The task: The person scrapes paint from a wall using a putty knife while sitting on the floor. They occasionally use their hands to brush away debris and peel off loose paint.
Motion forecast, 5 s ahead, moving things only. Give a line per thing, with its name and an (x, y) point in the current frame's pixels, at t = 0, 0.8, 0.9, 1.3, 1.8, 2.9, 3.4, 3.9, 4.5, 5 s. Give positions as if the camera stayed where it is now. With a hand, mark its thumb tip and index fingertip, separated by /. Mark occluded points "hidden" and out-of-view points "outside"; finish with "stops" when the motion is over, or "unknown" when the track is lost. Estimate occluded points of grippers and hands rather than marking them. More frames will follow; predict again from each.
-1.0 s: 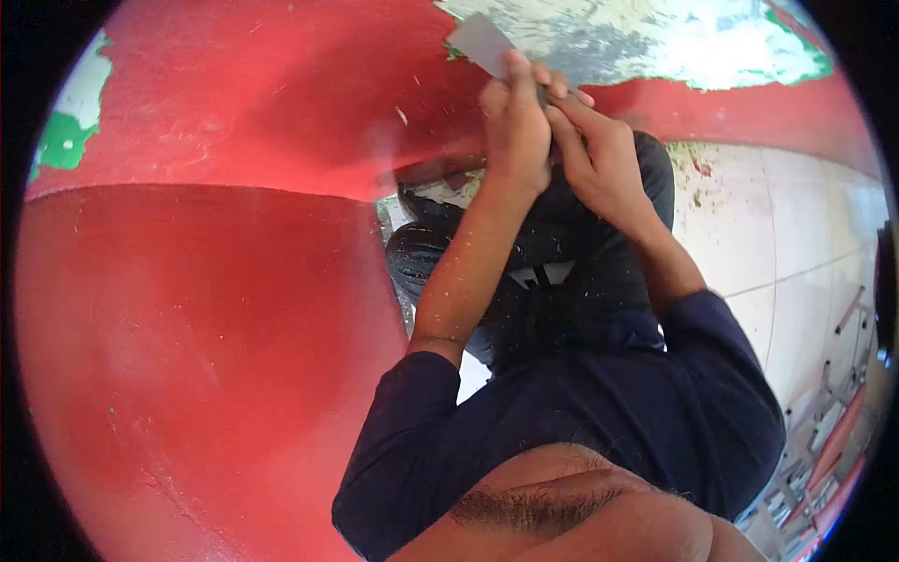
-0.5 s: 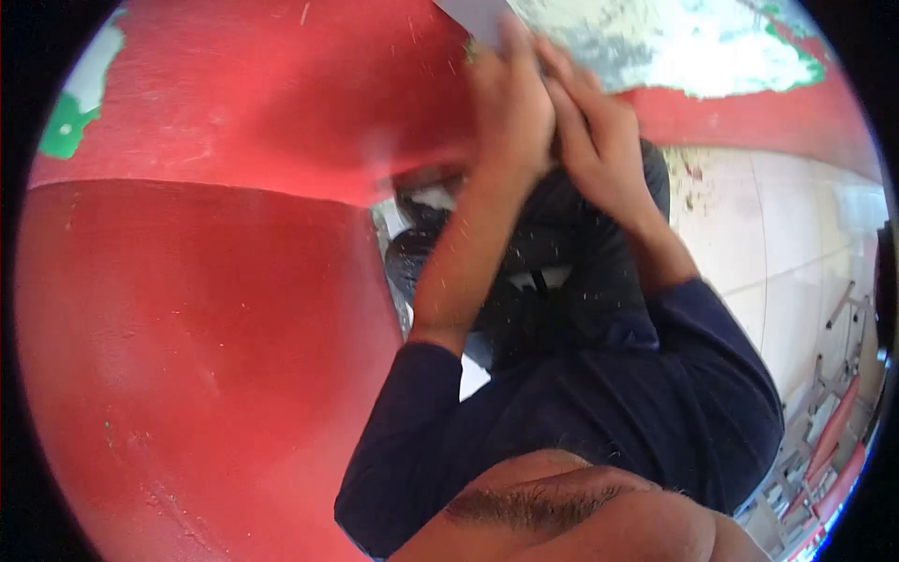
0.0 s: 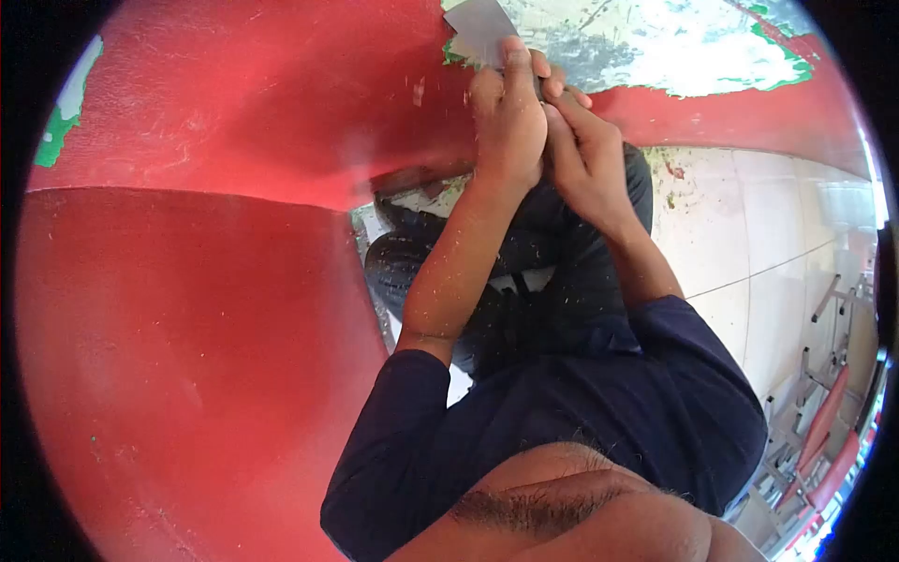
metal putty knife: (500, 51) (530, 22) (509, 43) (543, 31) (564, 37) (580, 44) (611, 24) (600, 45) outside (513, 16)
left hand: (506, 40)/(541, 73) outside/(546, 18) (498, 24)/(550, 56) outside/(549, 18) outside/(578, 36) (563, 5)/(591, 44) outside outside outside/(585, 37) outside/(561, 34)
right hand: (552, 113)/(543, 96) (542, 61)/(527, 22) (548, 98)/(533, 63) (553, 66)/(542, 37) (574, 77)/(558, 49) (598, 84)/(586, 64) (614, 34)/(590, 14) (606, 32)/(587, 15) (583, 71)/(571, 46) (570, 81)/(558, 63)

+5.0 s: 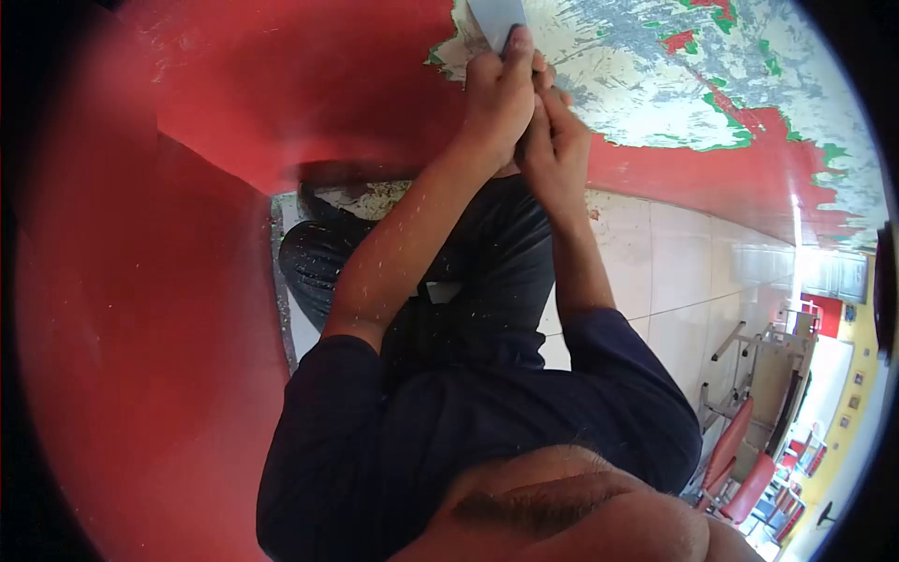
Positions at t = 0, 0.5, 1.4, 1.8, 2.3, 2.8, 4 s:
metal putty knife: (508, 39) (485, 32) (532, 167) (513, 205) (485, 215) (516, 189) (627, 87)
left hand: (525, 27)/(543, 66) (491, 15)/(514, 58) (470, 108)/(482, 67) (453, 112)/(470, 90) (435, 67)/(424, 65) (401, 127)/(415, 123) (634, 47)/(637, 75)
right hand: (535, 106)/(528, 89) (511, 106)/(505, 78) (534, 194)/(523, 174) (519, 229)/(508, 215) (497, 232)/(493, 216) (525, 218)/(521, 189) (616, 120)/(628, 87)

